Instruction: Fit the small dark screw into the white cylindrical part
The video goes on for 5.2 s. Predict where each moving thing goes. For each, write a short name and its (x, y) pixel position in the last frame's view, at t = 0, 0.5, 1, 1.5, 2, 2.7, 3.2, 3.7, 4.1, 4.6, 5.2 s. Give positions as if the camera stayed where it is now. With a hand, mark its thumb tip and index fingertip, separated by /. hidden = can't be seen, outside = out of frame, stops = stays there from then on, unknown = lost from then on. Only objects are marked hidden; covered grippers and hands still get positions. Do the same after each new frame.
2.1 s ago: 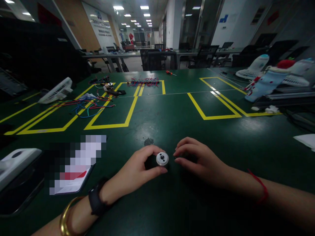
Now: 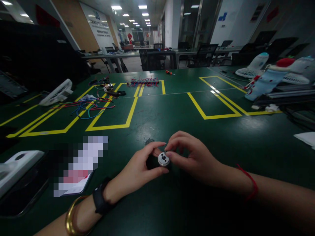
small dark screw: (165, 153) (180, 165) (181, 163) (181, 163) (173, 158) (164, 158) (165, 159) (165, 159) (174, 152) (181, 165) (181, 164)
left hand: (168, 169)/(166, 145) (168, 169)/(167, 145) (167, 171)/(167, 146) (167, 170)/(167, 146) (168, 170)/(168, 148) (168, 170)/(168, 149) (168, 171)/(168, 158) (168, 170)/(168, 160) (169, 171)/(168, 160) (168, 174)/(168, 154) (164, 170)/(168, 152)
right hand: (168, 155)/(167, 153) (184, 168)/(181, 166) (187, 160)/(183, 152) (186, 169)/(179, 160) (178, 163)/(172, 159) (170, 165)/(160, 154) (195, 145)/(193, 143) (177, 160)/(171, 152) (176, 155)/(173, 153) (185, 168)/(179, 163) (187, 167)/(182, 159)

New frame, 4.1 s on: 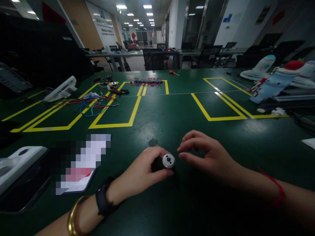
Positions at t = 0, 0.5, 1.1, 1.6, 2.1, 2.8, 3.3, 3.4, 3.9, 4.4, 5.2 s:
small dark screw: (178, 153) (185, 167) (184, 166) (175, 155) (168, 160) (168, 160) (170, 153) (179, 149) (184, 167) (186, 166) (169, 158)
left hand: (173, 173)/(171, 161) (171, 175)/(172, 155) (167, 171)/(171, 154) (166, 172)/(170, 162) (166, 171)/(169, 162) (170, 172)/(171, 160) (171, 171)/(172, 158) (171, 171)/(172, 160) (169, 172)/(172, 159) stops
right hand: (181, 157)/(178, 154) (189, 171)/(183, 165) (190, 169)/(186, 161) (179, 160)/(176, 156) (180, 159)/(176, 151) (188, 157)/(184, 158) (174, 156)/(172, 156) (182, 153)/(179, 151) (189, 171)/(183, 165) (210, 131)/(205, 137) (174, 161)/(170, 157)

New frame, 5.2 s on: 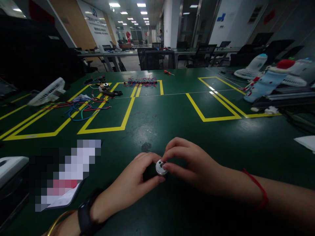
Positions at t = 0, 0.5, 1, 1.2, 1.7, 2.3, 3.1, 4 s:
small dark screw: (162, 164) (164, 166) (164, 166) (164, 166) (161, 164) (180, 172) (181, 172) (162, 164)
left hand: (162, 178)/(165, 165) (163, 178)/(167, 166) (162, 178)/(167, 165) (163, 178)/(166, 165) (164, 178)/(166, 165) (164, 177)/(166, 165) (147, 155)/(157, 153) (164, 177)/(166, 167)
right hand: (166, 168)/(163, 163) (182, 154)/(179, 152) (190, 150)/(189, 153) (185, 163)/(183, 165) (163, 166)/(161, 164) (183, 175)/(179, 171) (185, 175)/(182, 170) (165, 170)/(162, 167)

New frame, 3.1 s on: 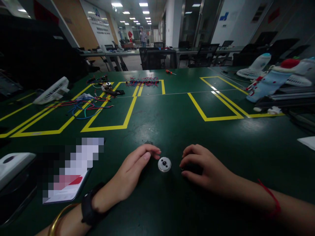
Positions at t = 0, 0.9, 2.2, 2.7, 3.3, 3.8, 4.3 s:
small dark screw: (182, 170) (163, 162) (166, 163) (169, 153) (181, 168) stops
left hand: (148, 153)/(158, 151) (165, 174)/(167, 165) (164, 174)/(164, 147) (164, 174)/(164, 147) (163, 174)/(162, 143) stops
right hand: (186, 174)/(183, 168) (166, 167)/(163, 165) (178, 170)/(170, 159) (172, 157)/(171, 153) (186, 173)/(181, 169) (191, 151)/(188, 148) (186, 172)/(182, 166)

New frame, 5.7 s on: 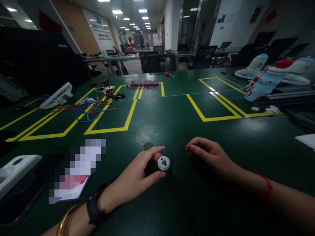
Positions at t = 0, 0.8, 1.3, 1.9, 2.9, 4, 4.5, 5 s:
small dark screw: (164, 162) (165, 162) (168, 154) (182, 168) (183, 168) (165, 163) stops
left hand: (162, 173)/(164, 148) (163, 173)/(165, 163) stops
right hand: (189, 148)/(187, 150) (171, 170)/(164, 163) (171, 158)/(168, 156) (185, 172)/(181, 169) (190, 169)/(185, 163) (173, 171)/(163, 164) (193, 145)/(193, 150) (186, 153)/(186, 158)

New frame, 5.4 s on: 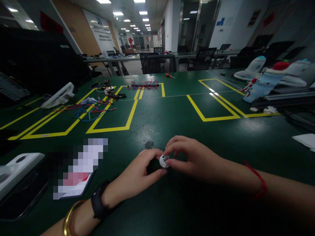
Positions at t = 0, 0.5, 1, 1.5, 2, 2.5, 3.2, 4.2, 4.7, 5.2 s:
small dark screw: (165, 159) (182, 164) (183, 165) (183, 165) (177, 159) (166, 154) (166, 160) (164, 159) (182, 164) (184, 165)
right hand: (168, 163)/(164, 158) (186, 166)/(182, 165) (190, 159)/(187, 156) (189, 165)/(184, 159) (181, 162)/(177, 159) (169, 158)/(165, 156) (192, 140)/(191, 143) (165, 162)/(161, 162) (186, 168)/(182, 165) (188, 168)/(181, 162)

